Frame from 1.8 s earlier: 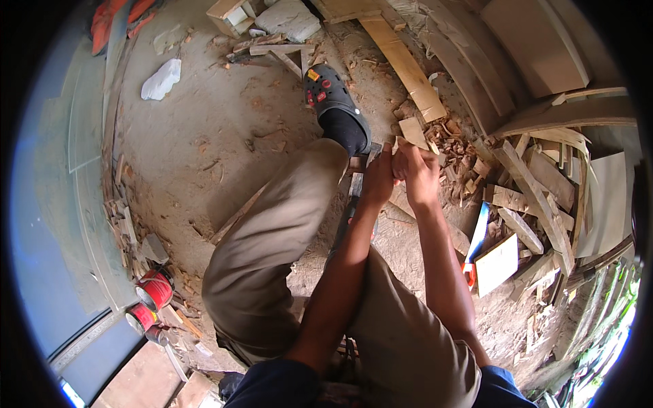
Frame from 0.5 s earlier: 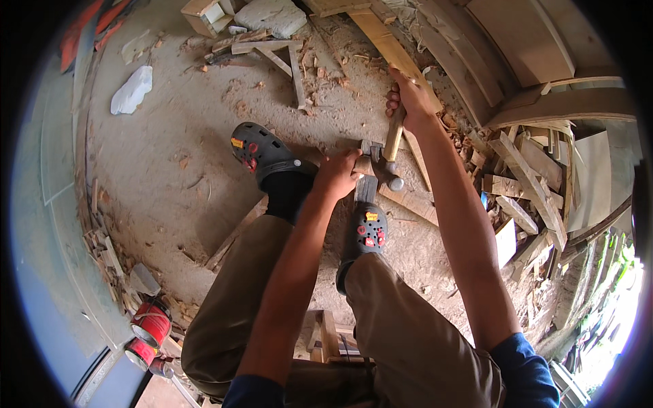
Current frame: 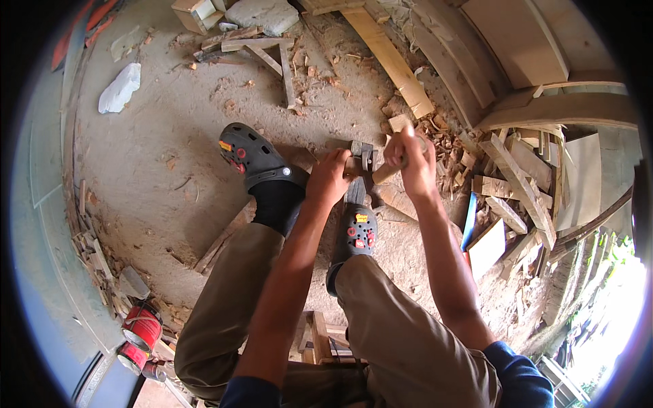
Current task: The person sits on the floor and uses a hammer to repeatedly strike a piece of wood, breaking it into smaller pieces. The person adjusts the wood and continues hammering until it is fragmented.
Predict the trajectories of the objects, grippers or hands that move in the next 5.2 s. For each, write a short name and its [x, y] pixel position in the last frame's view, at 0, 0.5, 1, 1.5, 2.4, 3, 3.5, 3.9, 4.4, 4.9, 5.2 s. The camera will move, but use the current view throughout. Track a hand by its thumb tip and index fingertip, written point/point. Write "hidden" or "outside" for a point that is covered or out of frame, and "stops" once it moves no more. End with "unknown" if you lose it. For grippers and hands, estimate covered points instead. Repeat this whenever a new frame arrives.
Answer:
claw hammer with wooden handle: [386, 171] [383, 159] [383, 161] [388, 156] [385, 160] [385, 160] [387, 163] [387, 157] [389, 160] stops
short brown wood block: [351, 165] [358, 189] [350, 176] [354, 188] [358, 197] [349, 178] [353, 175] [356, 187] [356, 190] stops
left hand: [352, 174]/[349, 153] [351, 196]/[354, 175] [350, 186]/[352, 166] [347, 190]/[353, 174] [372, 201]/[354, 192] [349, 190]/[343, 169] [352, 164]/[338, 154] [349, 163]/[333, 159] [358, 178]/[358, 177] [363, 208]/[355, 200] [366, 209]/[352, 192]
right hand: [409, 123]/[397, 151] [389, 79]/[385, 116] [406, 97]/[400, 118] [430, 95]/[425, 109] [421, 108]/[412, 123] [417, 104]/[409, 121] [421, 113]/[413, 126] [415, 101]/[410, 116] [419, 105]/[412, 119] [420, 110]/[414, 129] [418, 105]/[408, 114]

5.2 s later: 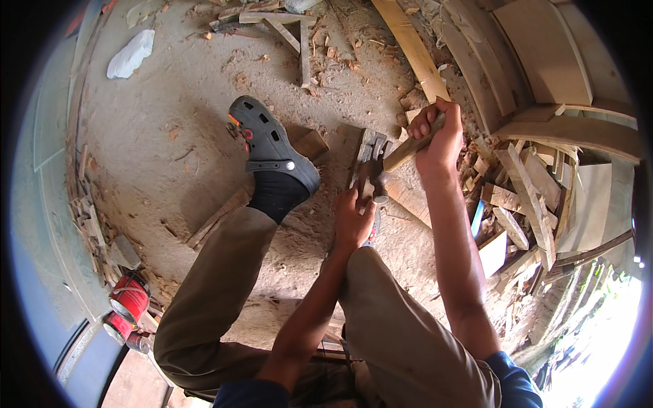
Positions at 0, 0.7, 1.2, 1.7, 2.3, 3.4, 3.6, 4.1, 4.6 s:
claw hammer with wooden handle: [400, 155] [396, 160] [400, 158] [394, 164] [393, 147] [392, 147] [385, 168] [387, 176] [360, 166]
left hand: [373, 201]/[360, 182] [351, 192]/[356, 179] [386, 129]/[405, 163] [373, 136]/[397, 164] [416, 164]/[400, 157] [416, 151]/[402, 137] [416, 165]/[390, 155] [398, 165]/[388, 158] [349, 202]/[329, 184]
right hand: [443, 101]/[431, 110] [434, 116]/[425, 129] [424, 122]/[422, 140] [418, 129]/[415, 148] [354, 59]/[325, 120] [334, 93]/[319, 137] [327, 132]/[355, 164] [342, 112]/[360, 144] [366, 101]/[367, 127]

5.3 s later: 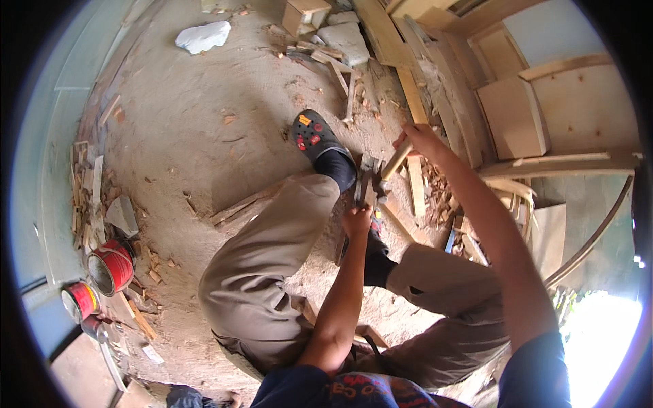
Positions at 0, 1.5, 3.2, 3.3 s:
claw hammer with wooden handle: [396, 161] [415, 220] [437, 259] [437, 262]
long dark weathered plank: [360, 199] [366, 216] [384, 271] [378, 269]
left hand: [373, 207]/[368, 212] [346, 249]/[325, 233] [337, 256]/[349, 267] [339, 257]/[345, 266]
right hand: [400, 123]/[397, 139] [426, 229]/[430, 235] [431, 275]/[441, 281] [427, 280]/[438, 285]

